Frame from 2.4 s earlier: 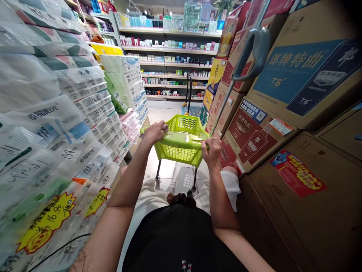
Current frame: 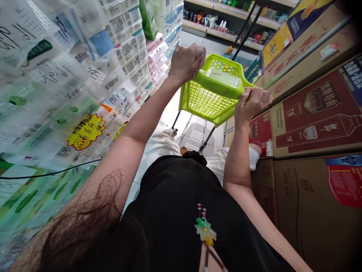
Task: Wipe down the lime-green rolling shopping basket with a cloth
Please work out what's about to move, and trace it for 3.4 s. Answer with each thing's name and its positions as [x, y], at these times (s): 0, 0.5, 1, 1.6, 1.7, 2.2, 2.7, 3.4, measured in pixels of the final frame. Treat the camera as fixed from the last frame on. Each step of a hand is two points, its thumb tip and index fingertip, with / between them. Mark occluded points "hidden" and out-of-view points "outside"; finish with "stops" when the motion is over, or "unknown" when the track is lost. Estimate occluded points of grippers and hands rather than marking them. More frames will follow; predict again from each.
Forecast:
lime-green rolling shopping basket: [212, 92] [217, 90] [215, 91] [215, 90] [215, 91] [212, 87] [216, 82] [219, 84]
pinkish-purple cloth: [199, 54] [203, 65] [204, 60] [204, 67] [204, 69] [201, 71] [194, 91] hidden
left hand: [207, 51]/[200, 56] [213, 71]/[206, 60] [212, 66]/[202, 65] unknown
right hand: [249, 91]/[243, 92] [248, 90]/[246, 92] [248, 92]/[245, 94] [257, 91]/[253, 92] [256, 92]/[252, 87] [233, 87]/[230, 87] [230, 89]/[229, 87] [235, 91]/[233, 90]

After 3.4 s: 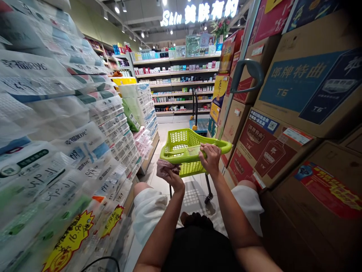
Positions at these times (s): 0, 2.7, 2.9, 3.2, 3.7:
lime-green rolling shopping basket: [188, 151] [195, 152] [195, 153] [194, 153] [193, 155]

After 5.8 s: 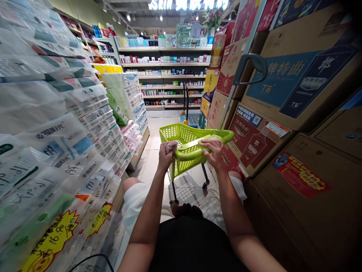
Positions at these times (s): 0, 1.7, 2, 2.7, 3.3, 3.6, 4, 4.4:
lime-green rolling shopping basket: [187, 147] [188, 145] [187, 145] [186, 144] [186, 143] [188, 144] [188, 144] [186, 140]
pinkish-purple cloth: [170, 147] hidden [174, 156] [176, 159] [177, 161] [177, 153] [178, 152] [187, 154]
right hand: [204, 149]/[199, 147] [198, 153]/[198, 160] [197, 153]/[198, 159] [195, 153]/[195, 160] [193, 152]/[194, 158] [199, 153]/[192, 155] [206, 155]/[200, 147] [207, 155]/[198, 146]

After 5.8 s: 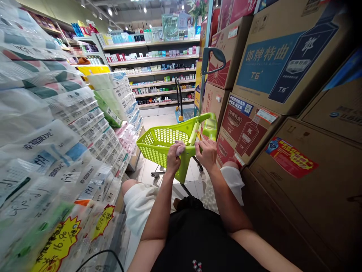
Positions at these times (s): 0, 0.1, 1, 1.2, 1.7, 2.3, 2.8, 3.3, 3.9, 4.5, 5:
pinkish-purple cloth: [180, 149] [169, 149] [167, 154] [165, 153] [171, 155] [177, 156] [165, 157] [170, 159] [178, 161] [187, 162] [176, 163]
left hand: [176, 156]/[180, 147] [172, 156]/[174, 146] [172, 157]/[168, 153] [170, 157]/[167, 153] [174, 161]/[173, 152] [178, 161]/[178, 154] [170, 162]/[168, 156] [172, 163]/[171, 157] [182, 165]/[182, 162] [191, 167]/[192, 165] [180, 167]/[180, 161]
right hand: [195, 144]/[195, 149] [195, 144]/[195, 149] [195, 148]/[195, 151] [196, 148]/[196, 151] [196, 149]/[196, 151] [197, 149]/[196, 151] [197, 149]/[197, 151] [200, 148]/[200, 150] [200, 148]/[200, 150] [201, 148]/[200, 149] [205, 144]/[204, 150]

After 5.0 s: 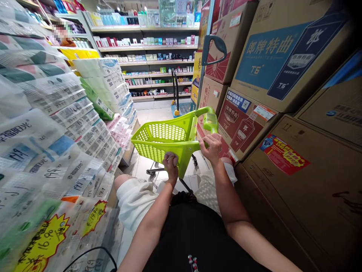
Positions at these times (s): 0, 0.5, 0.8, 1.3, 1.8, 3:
pinkish-purple cloth: [171, 159] [167, 158] [164, 145] [173, 146] [158, 150] [136, 160]
left hand: [175, 162]/[175, 157] [170, 161]/[168, 154] [164, 150]/[165, 144] [172, 153]/[176, 146] [161, 154]/[163, 147] [142, 159]/[136, 157]
right hand: [201, 140]/[200, 146] [185, 148]/[186, 144] [193, 145]/[193, 141] [193, 149]/[188, 141] [189, 151]/[184, 140] [190, 152]/[186, 142]

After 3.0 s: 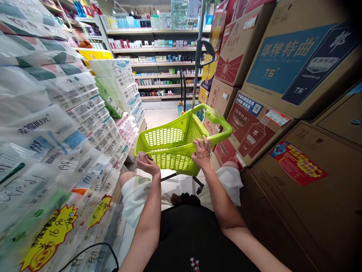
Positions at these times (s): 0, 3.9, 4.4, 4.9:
pinkish-purple cloth: [142, 157] hidden [165, 156] [170, 157]

